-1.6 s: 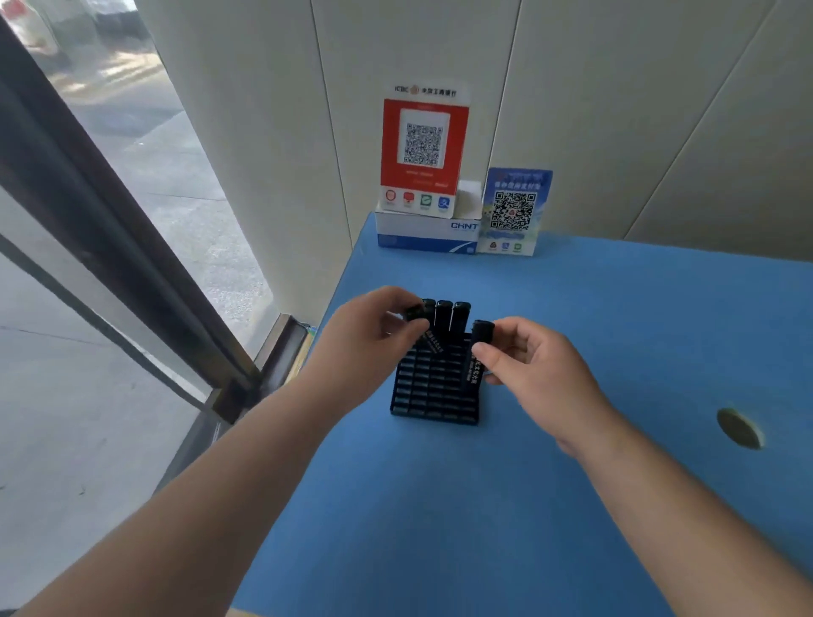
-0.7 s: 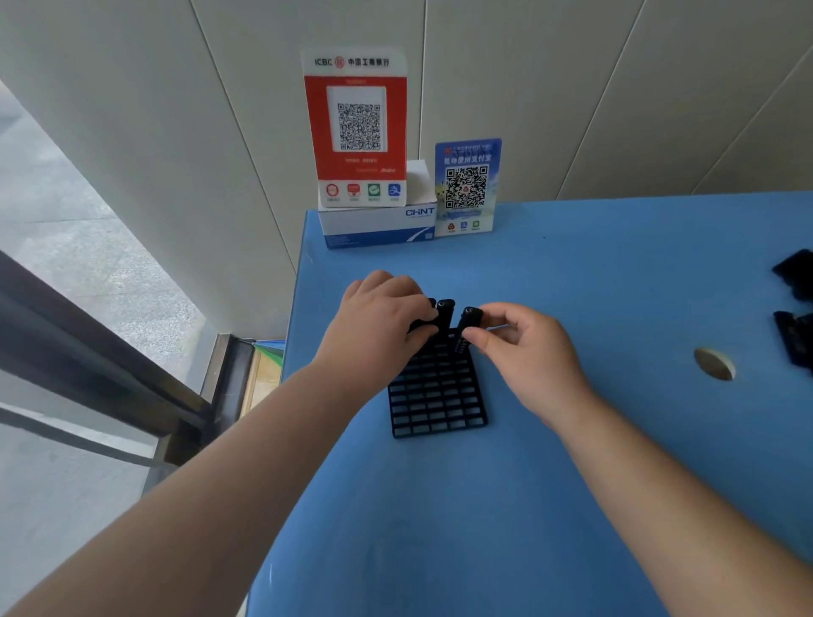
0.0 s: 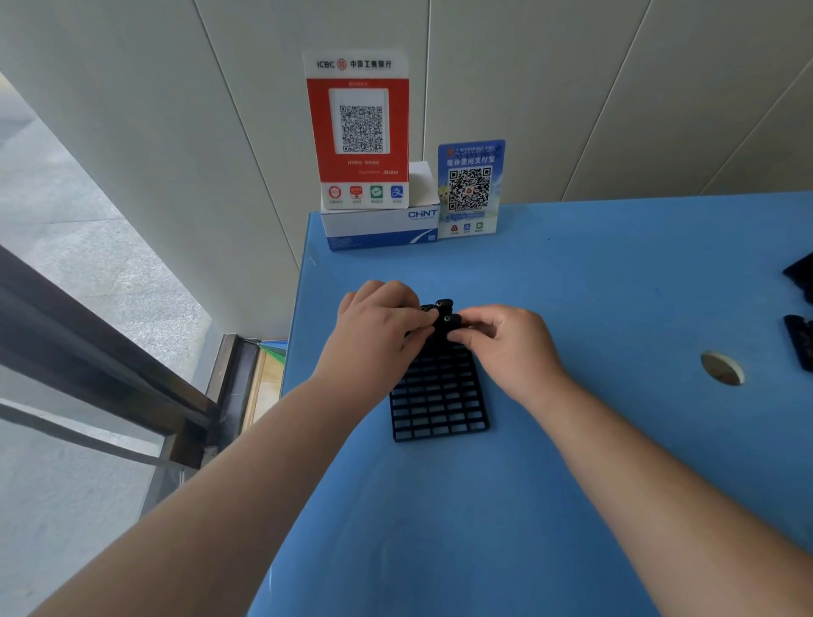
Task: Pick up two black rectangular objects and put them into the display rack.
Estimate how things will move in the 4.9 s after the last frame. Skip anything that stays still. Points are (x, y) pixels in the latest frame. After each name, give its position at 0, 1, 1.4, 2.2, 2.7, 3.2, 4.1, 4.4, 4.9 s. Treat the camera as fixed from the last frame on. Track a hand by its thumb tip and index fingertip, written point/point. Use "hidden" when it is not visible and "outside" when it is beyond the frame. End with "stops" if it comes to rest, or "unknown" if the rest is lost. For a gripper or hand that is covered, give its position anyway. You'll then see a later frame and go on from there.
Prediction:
left hand: (423, 329)/(429, 314) (576, 399)/(583, 330) outside outside outside outside outside outside outside
right hand: (448, 334)/(442, 325) (743, 441)/(772, 394) outside outside outside outside outside outside outside

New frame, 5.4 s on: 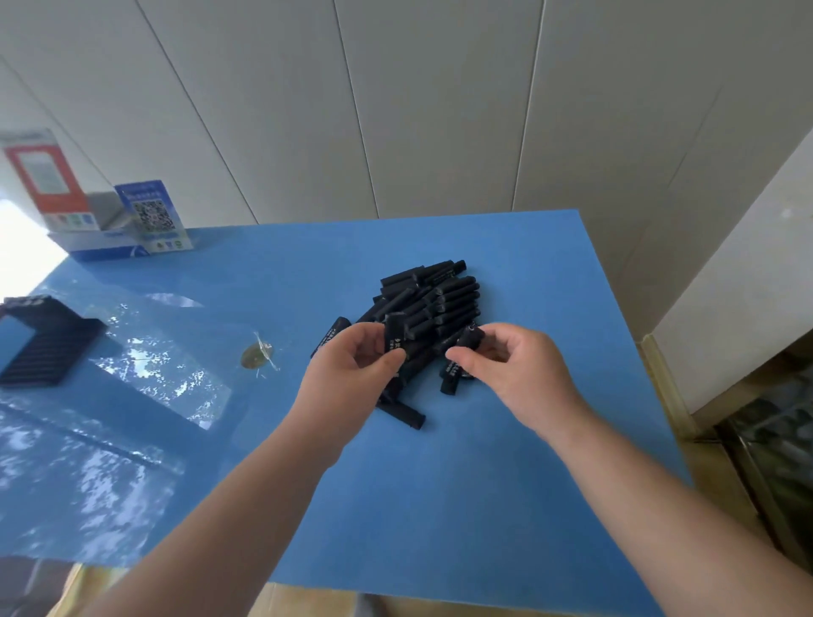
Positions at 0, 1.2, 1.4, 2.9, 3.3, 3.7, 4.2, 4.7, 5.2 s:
black lighter with white text: (395, 338) outside outside (9, 326) (24, 324) (19, 325) (10, 323) stops
black lighter with white text: (462, 352) outside outside outside outside (22, 324) stops
left hand: (398, 351)/(402, 340) outside outside (7, 333)/outside (18, 331)/(16, 327) (18, 333)/(1, 330) (4, 335)/outside outside (32, 418)/(69, 363)
right hand: (449, 351)/(456, 347) outside outside outside (8, 325)/outside (25, 329)/(19, 320) (26, 331)/(40, 321) (36, 365)/(65, 331) (74, 460)/(118, 422)

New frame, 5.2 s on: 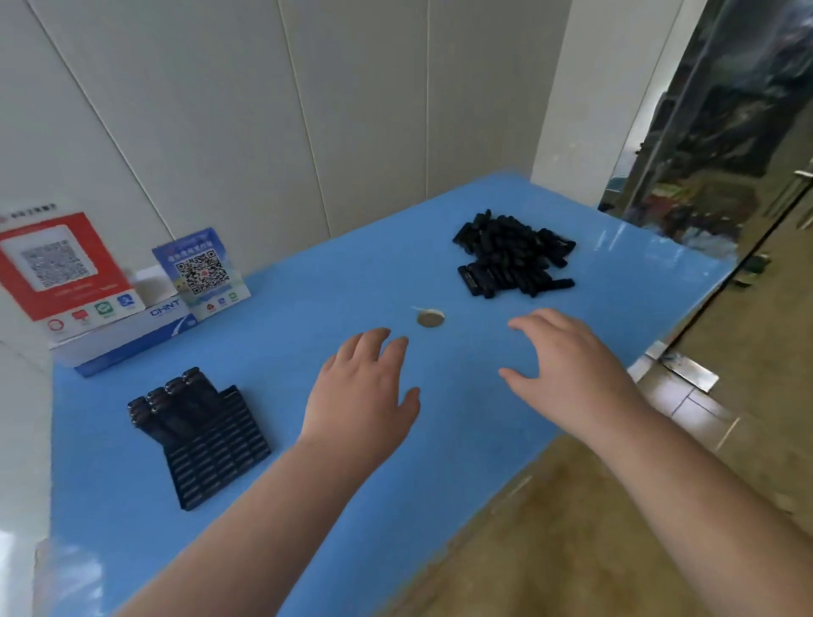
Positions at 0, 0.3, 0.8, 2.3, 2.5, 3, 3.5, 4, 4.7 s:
black lighter with white text: hidden hidden hidden hidden (562, 232) (576, 223) (575, 233) (580, 236) (534, 278)
black lighter with white text: hidden hidden (557, 239) (557, 239) (557, 239) (555, 234) (566, 234) (590, 218) (543, 261)
left hand: (414, 385)/(397, 336) (553, 382)/(522, 335) (634, 329)/(609, 295) (557, 252)/(562, 241) (565, 242)/(557, 234) (564, 226)/(567, 216) (562, 224)/(564, 225) (568, 223)/(564, 224) (534, 281)/(527, 275)
right hand: (499, 364)/(511, 317) (623, 379)/(623, 336) (684, 325)/(680, 293) (612, 238)/(597, 226) (608, 237)/(595, 227) (560, 233)/(567, 232) (581, 238)/(591, 231) (598, 216)/(594, 214) (547, 252)/(543, 253)

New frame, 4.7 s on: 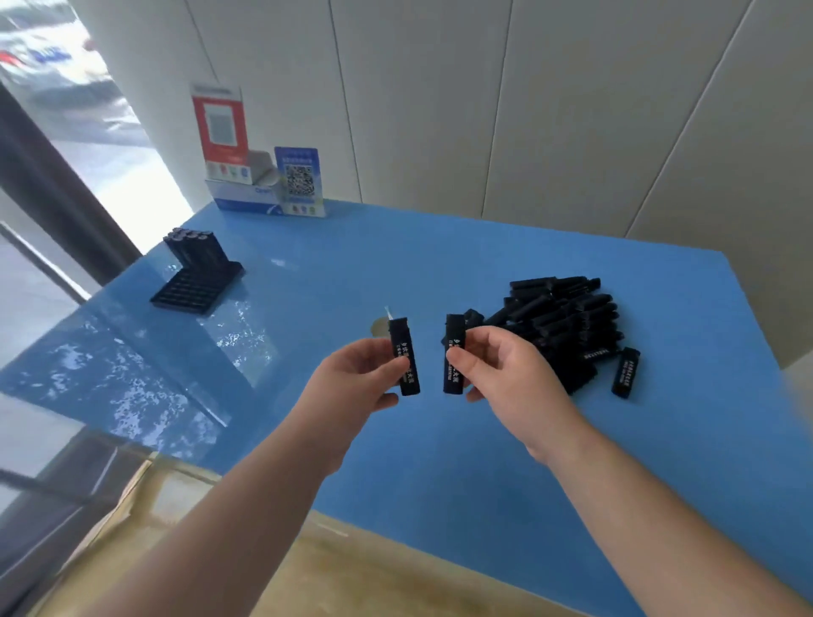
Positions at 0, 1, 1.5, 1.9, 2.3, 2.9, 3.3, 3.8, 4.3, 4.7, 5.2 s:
black lighter with white text: (404, 356) (125, 326) (149, 254) (183, 239) (194, 247) (196, 251) (197, 254) (197, 254) (197, 254) hidden hidden
black lighter with white text: (453, 354) (159, 316) (193, 263) (196, 256) (204, 251) (203, 252) (206, 259) (206, 259) (206, 259) hidden hidden
left hand: (404, 359)/(409, 349) (103, 311)/(125, 314) (136, 240)/(140, 236) (172, 228)/(180, 219) (183, 243)/(192, 237) (184, 251)/(190, 240) (178, 253)/(187, 236) (196, 275)/(214, 257) (260, 355)/(293, 318) (355, 481)/(396, 430) (479, 472)/(510, 424)
right hand: (450, 345)/(447, 343) (146, 310)/(148, 304) (189, 248)/(187, 250) (193, 245)/(191, 239) (203, 247)/(197, 239) (202, 254)/(193, 239) (208, 258)/(209, 245) (251, 309)/(267, 293) (318, 409)/(361, 389) (404, 571)/(463, 539) (547, 568)/(599, 533)

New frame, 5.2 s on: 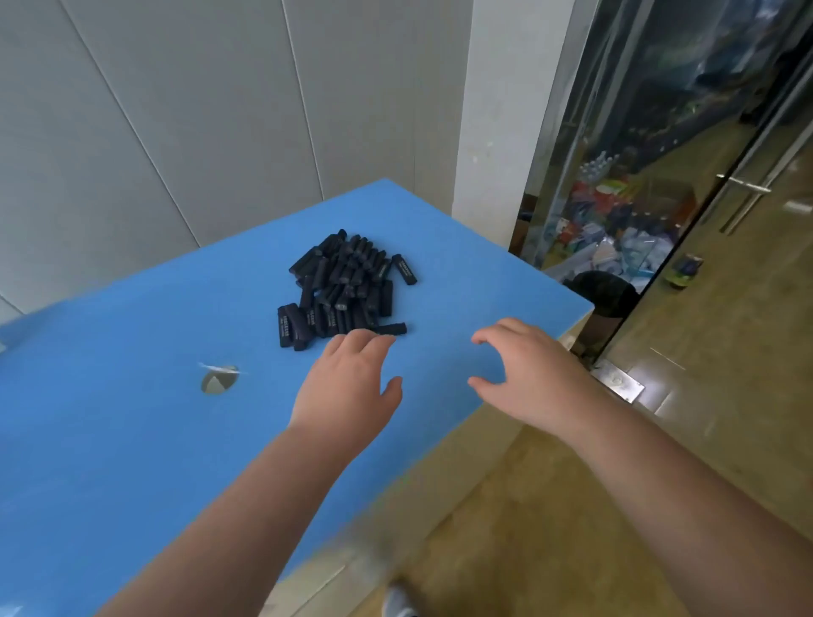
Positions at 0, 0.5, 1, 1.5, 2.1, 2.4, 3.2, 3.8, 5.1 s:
black lighter with white text: hidden hidden hidden (367, 287) (376, 273) (377, 267) (308, 311) outside outside
black lighter with white text: (404, 270) (404, 270) (404, 270) (404, 270) (411, 269) (423, 271) (346, 300) (38, 574) outside
left hand: (397, 372)/(386, 331) (381, 302)/(374, 297) (370, 300)/(369, 299) (363, 284)/(375, 292) (390, 287)/(385, 285) (385, 273)/(388, 277) (320, 314)/(310, 314) outside outside
right hand: (469, 373)/(470, 334) (434, 306)/(434, 284) (429, 291)/(421, 278) (418, 267)/(428, 269) (424, 274)/(429, 268) (441, 276)/(445, 272) (348, 299)/(347, 300) (15, 575)/(15, 576) outside

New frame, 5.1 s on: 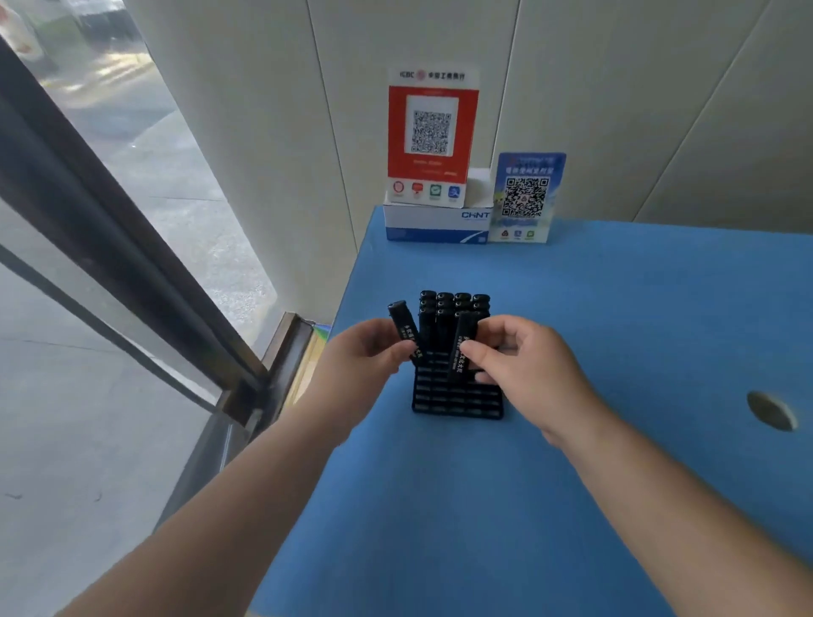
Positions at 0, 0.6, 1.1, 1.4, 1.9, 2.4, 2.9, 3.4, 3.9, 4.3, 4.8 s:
black lighter with white text: (408, 332) (426, 335) (428, 334) (428, 332) (427, 330) (427, 330) hidden hidden hidden hidden hidden
black lighter with white text: (462, 346) (457, 334) (446, 333) (446, 334) (445, 336) (445, 336) hidden hidden hidden hidden hidden
left hand: (410, 343)/(414, 336) (418, 345)/(424, 344) (419, 347)/(414, 344) (420, 347)/(414, 346) (441, 371)/(434, 369) (689, 484)/(694, 412) outside outside outside outside outside
right hand: (464, 345)/(464, 338) (460, 343)/(458, 334) (451, 338)/(448, 334) (451, 343)/(446, 333) (510, 371)/(525, 363) outside outside outside outside outside outside

